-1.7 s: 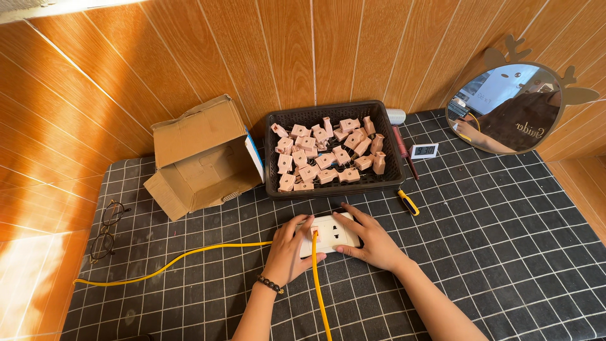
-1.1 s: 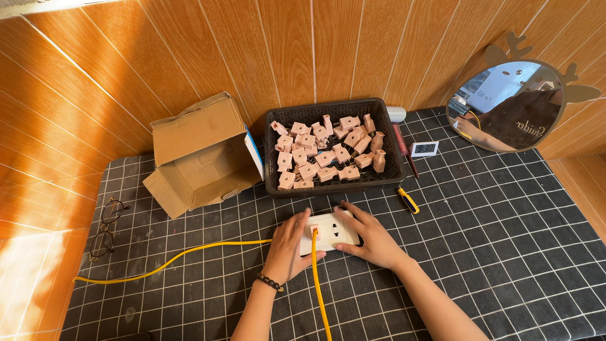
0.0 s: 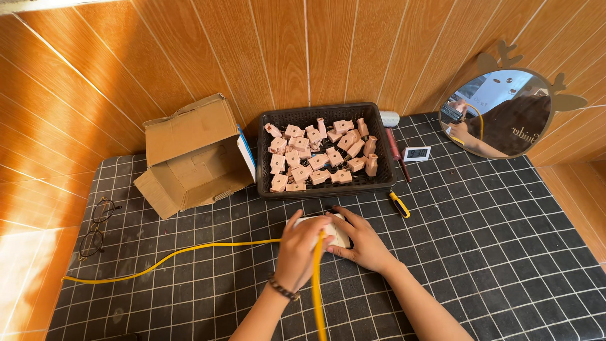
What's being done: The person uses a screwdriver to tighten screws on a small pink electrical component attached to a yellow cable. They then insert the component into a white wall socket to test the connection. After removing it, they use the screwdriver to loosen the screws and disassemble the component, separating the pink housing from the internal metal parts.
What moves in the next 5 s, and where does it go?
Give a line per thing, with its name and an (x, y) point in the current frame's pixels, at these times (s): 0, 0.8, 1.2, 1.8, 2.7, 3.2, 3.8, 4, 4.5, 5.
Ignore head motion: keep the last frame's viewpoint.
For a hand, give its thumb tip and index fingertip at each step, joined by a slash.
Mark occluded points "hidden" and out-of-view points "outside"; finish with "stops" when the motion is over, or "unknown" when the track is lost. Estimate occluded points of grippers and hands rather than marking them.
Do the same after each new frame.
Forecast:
yellow plug cable: (316, 289) (331, 288) stops
yellow and black screwdriver: (398, 203) (398, 203) (398, 203) (413, 202) (402, 214) (409, 216) (411, 216) (397, 223) (413, 219) (404, 229)
left hand: (333, 237)/(330, 221) (315, 253)/(297, 211) (317, 255)/(304, 218) stops
right hand: (327, 249)/(327, 216) (328, 251)/(328, 215) (330, 251)/(328, 215) (409, 207)/(414, 204) (400, 205)/(404, 208) (411, 207)/(403, 205) (411, 207)/(405, 207) (393, 216)/(383, 218) (417, 213)/(404, 209) (397, 221)/(396, 220)

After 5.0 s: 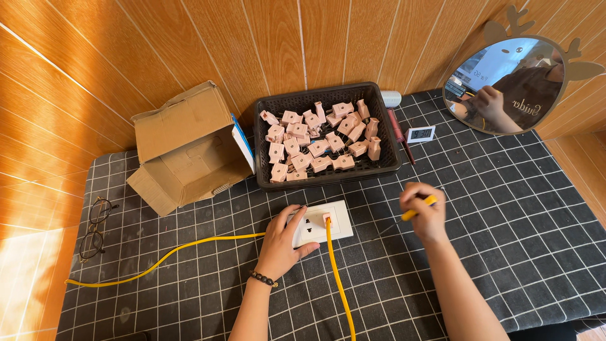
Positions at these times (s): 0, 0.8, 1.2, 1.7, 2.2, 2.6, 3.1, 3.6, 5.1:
yellow and black screwdriver: (411, 213) (398, 209) (410, 171) (410, 183) stops
right hand: (403, 205)/(402, 204) (380, 209)/(376, 213) (407, 185)/(412, 181) (412, 188)/(416, 173) (332, 244)/(329, 204) (336, 241)/(330, 204) (337, 242)/(330, 201) (336, 241)/(334, 195) (336, 242)/(329, 203)

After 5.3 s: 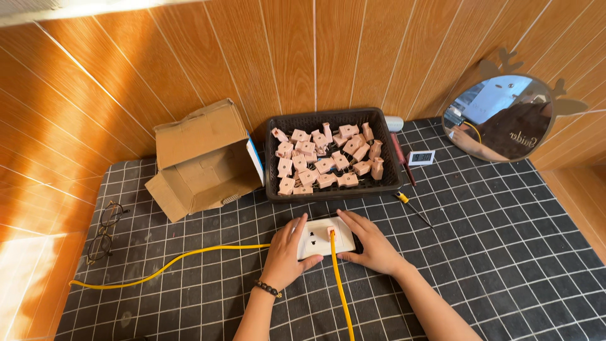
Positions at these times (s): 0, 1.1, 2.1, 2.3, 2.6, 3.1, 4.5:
right hand: (337, 257)/(338, 212) (338, 257)/(337, 215) (339, 257)/(335, 218) (339, 256)/(335, 218) (338, 257)/(336, 217) (339, 256)/(337, 217) (357, 246)/(348, 214)

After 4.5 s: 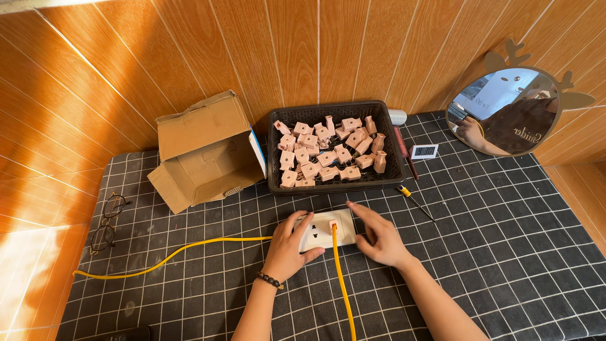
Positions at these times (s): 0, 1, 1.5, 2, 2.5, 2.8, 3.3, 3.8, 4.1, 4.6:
white socket box with cord: (326, 229) (324, 233) (319, 234) (257, 224) stops
pink plug housing: (333, 224) (330, 239) (305, 237) (314, 238) (335, 232) (347, 226) (346, 221) (350, 218) (354, 217) (356, 216)
yellow plug cable: (343, 284) (335, 292) (303, 296) (314, 292) (335, 283) (346, 290) (347, 249) (352, 308) (353, 278) (356, 282)
yellow and black screwdriver: (412, 198) (412, 198) (412, 198) (412, 198) (412, 198) (412, 198) (408, 192) (354, 213) (312, 229) (321, 231)
left hand: (323, 249)/(312, 215) (337, 249)/(331, 222) (311, 245)/(307, 225) (319, 247)/(316, 228) (336, 245)/(345, 239) (371, 255)/(372, 246) (415, 206)/(411, 203) (402, 237)/(421, 222) (316, 234)/(312, 225) (316, 240)/(318, 229)
right hand: (359, 238)/(350, 207) (337, 252)/(335, 217) (331, 257)/(331, 218) (273, 239)/(266, 212) (338, 226)/(329, 247) (350, 221)/(344, 241) (346, 218)/(338, 223) (355, 216)/(344, 218) (359, 214)/(343, 210) (364, 215)/(347, 207)

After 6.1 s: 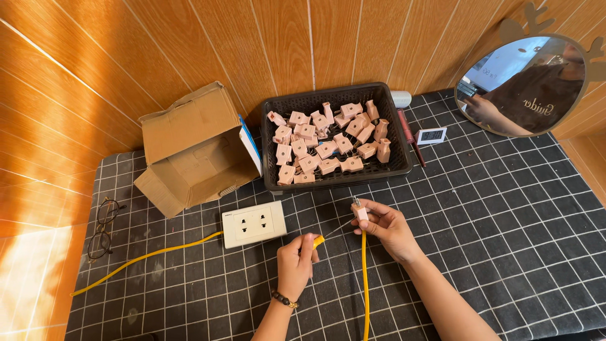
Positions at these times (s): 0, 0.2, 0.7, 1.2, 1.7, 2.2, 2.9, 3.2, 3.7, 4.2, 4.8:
yellow plug cable: (365, 284) (366, 284) (365, 286) (367, 287) (368, 288) (369, 288) (368, 291) (369, 293) (375, 298) (373, 297) (365, 306)
yellow and black screwdriver: (322, 239) (316, 237) (318, 237) (319, 239) (315, 238) (322, 240) (320, 239) (320, 238) (321, 240) (324, 239) (356, 277)
left hand: (309, 237)/(323, 241) (311, 241)/(313, 224) (308, 235)/(318, 235) (315, 239)/(319, 232) (315, 242)/(319, 232) (310, 238)/(322, 239) (310, 236)/(321, 238) (310, 237)/(320, 237) (316, 238)/(320, 238) (318, 241)/(323, 231) (366, 283)/(355, 276)
right hand: (360, 224)/(355, 202) (360, 224)/(356, 202) (359, 225)/(355, 204) (360, 225)/(356, 204) (360, 228)/(357, 205) (361, 224)/(357, 204) (359, 224)/(355, 205) (359, 226)/(355, 205) (356, 228)/(359, 207) (361, 222)/(362, 200) (372, 214)/(355, 197)

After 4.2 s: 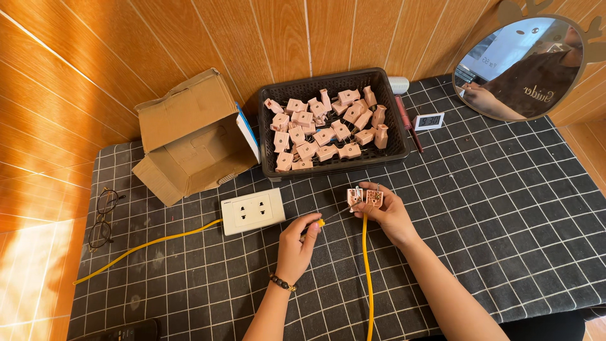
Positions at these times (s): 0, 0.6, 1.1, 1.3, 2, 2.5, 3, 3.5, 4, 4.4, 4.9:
pink plug housing: (365, 198) (356, 199) (367, 193) (370, 191) (385, 183) (408, 181) stops
yellow plug cable: (369, 278) (362, 285) (354, 279) (354, 279) (354, 279) (354, 279) (354, 279) (354, 279) (335, 280) stops
yellow and black screwdriver: (322, 223) (353, 260) (350, 257) (350, 257) (343, 254) (339, 250) (336, 245) (341, 250) (307, 226) (340, 248) (341, 228)
left hand: (316, 225)/(321, 216) (363, 265)/(353, 259) (359, 261)/(351, 256) (359, 261)/(351, 255) (354, 256)/(346, 251) (349, 251)/(341, 248) (345, 248)/(340, 242) (350, 252)/(348, 245) (312, 228)/(304, 223) (348, 251)/(345, 242) (355, 229)/(356, 228)
right hand: (359, 206)/(359, 185) (369, 198)/(353, 182) (375, 205)/(353, 187) (376, 196)/(362, 179) (376, 197)/(370, 182) (365, 204)/(360, 198) (362, 209)/(363, 206) (357, 206)/(353, 200) (368, 203)/(367, 191) (372, 204)/(380, 190) (373, 206)/(371, 194)

